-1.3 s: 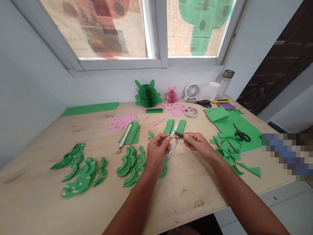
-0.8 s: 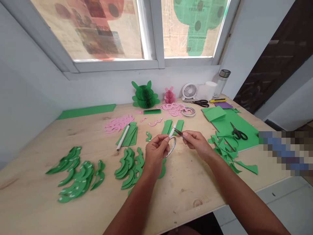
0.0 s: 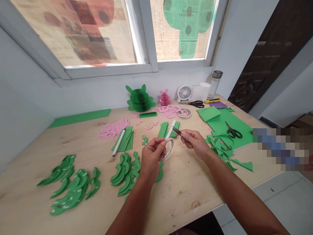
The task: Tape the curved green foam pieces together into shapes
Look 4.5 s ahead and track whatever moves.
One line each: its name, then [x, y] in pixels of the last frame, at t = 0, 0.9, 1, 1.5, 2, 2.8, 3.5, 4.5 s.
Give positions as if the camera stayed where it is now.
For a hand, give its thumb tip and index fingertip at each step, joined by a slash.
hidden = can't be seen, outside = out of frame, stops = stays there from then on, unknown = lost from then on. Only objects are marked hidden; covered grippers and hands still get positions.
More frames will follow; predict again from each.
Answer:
thin white tape roll: [167, 149] [167, 144] [167, 144] [168, 141] [171, 137] [167, 137] [164, 140] [165, 139]
small dark thread snips: [179, 133] [184, 130] [184, 130] [184, 130] [185, 130] [184, 130] [181, 132] [180, 132]
left hand: [167, 142]/[165, 141] [171, 146]/[165, 133] [171, 147]/[161, 130] [174, 147]/[170, 133] [175, 148]/[178, 148] [174, 148]/[176, 145] [170, 144]/[171, 148] [170, 145]/[171, 145]
right hand: [181, 132]/[177, 138] [186, 129]/[179, 132] [186, 129]/[179, 132] [187, 129]/[180, 131] [188, 130]/[181, 132] [187, 131]/[181, 132] [185, 134]/[178, 135] [184, 134]/[177, 134]

